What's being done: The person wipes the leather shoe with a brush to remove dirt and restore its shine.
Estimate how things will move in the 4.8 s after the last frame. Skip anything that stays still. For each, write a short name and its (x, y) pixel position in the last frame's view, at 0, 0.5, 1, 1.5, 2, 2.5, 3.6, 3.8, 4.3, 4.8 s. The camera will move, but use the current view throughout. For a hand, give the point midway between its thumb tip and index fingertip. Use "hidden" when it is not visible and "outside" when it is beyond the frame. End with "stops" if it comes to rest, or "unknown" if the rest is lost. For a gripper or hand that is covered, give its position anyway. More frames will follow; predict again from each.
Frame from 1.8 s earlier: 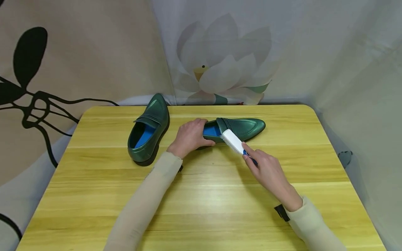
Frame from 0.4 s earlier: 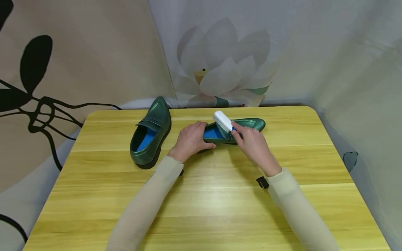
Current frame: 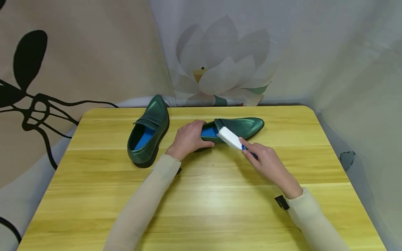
white shoe brush with blue handle: (237, 143) (235, 130) (239, 137) (235, 128) (243, 142) (233, 125) (239, 129) (247, 140) (253, 132) (243, 133)
right hand: (238, 144) (236, 131) (240, 138) (235, 130) (243, 143) (233, 128) (238, 133) (246, 142) (253, 135) (244, 136)

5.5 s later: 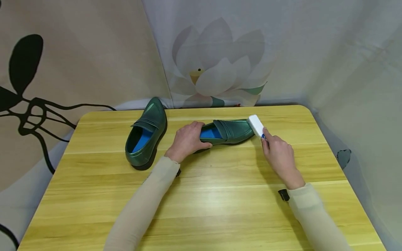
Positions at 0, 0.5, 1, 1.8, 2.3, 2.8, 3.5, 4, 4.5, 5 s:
green leather loafer: (225, 132) (225, 132) (226, 132) (228, 133) (228, 135) (229, 133) (226, 131) (225, 131) (224, 130) (231, 121)
white shoe brush with blue handle: (259, 130) (246, 133) (261, 130) (263, 131) (242, 131) (266, 131) (252, 138) (254, 135) (266, 130) (276, 125)
left hand: (204, 135) (204, 135) (205, 135) (206, 138) (206, 139) (206, 140) (204, 135) (203, 135) (203, 132) (207, 127)
right hand: (258, 134) (247, 136) (261, 135) (262, 135) (244, 137) (264, 136) (253, 142) (255, 140) (265, 135) (275, 130)

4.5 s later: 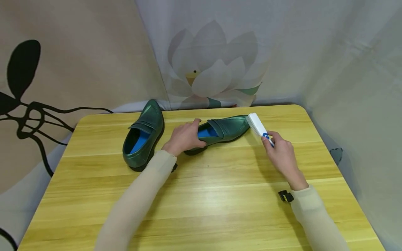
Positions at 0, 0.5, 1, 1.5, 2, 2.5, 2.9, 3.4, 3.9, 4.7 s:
green leather loafer: (220, 130) (227, 122) (227, 126) (227, 127) (227, 128) (228, 129) (227, 131) (227, 131) (226, 131) (228, 133)
white shoe brush with blue handle: (261, 130) (271, 124) (271, 125) (253, 124) (248, 126) (271, 128) (250, 125) (267, 127) (241, 130) (258, 128)
right hand: (261, 134) (270, 129) (270, 130) (253, 128) (249, 131) (269, 134) (252, 130) (265, 132) (243, 134) (259, 133)

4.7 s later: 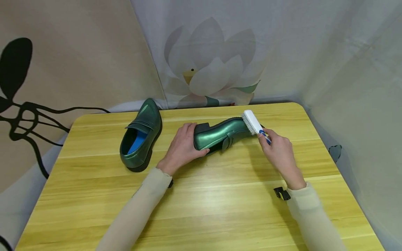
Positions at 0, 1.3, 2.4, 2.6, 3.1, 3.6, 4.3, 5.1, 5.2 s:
white shoe brush with blue handle: (257, 127) (242, 129) (261, 128) (249, 129) (225, 138) (215, 143) (263, 130) (244, 133) (243, 134)
right hand: (258, 132) (243, 134) (260, 133) (249, 134) (226, 143) (218, 146) (262, 136) (246, 137) (244, 138)

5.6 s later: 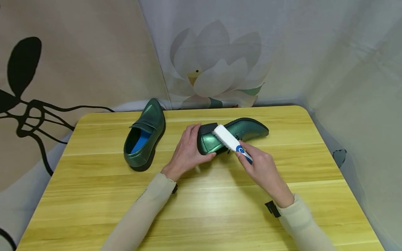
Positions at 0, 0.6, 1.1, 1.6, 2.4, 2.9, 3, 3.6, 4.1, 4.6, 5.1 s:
white shoe brush with blue handle: (233, 144) (235, 143) (248, 137) (235, 134) (254, 132) (270, 134) (268, 133) (231, 136) (224, 138) (224, 137) (249, 129)
right hand: (234, 148) (234, 149) (248, 142) (236, 139) (254, 137) (269, 139) (267, 138) (233, 141) (223, 144) (226, 142) (248, 134)

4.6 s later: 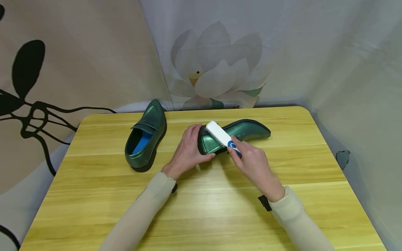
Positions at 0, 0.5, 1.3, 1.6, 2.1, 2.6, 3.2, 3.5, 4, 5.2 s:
green leather loafer: (232, 134) (231, 137) (231, 135) (231, 135) (231, 135) (231, 134) (230, 136) (230, 134) (230, 133) (226, 126)
white shoe brush with blue handle: (224, 138) (250, 130) (281, 135) (274, 132) (245, 134) (226, 145) (260, 130) (273, 132) (284, 135) (279, 131)
right hand: (226, 143) (249, 135) (279, 140) (273, 138) (246, 138) (229, 147) (260, 135) (271, 137) (282, 140) (277, 136)

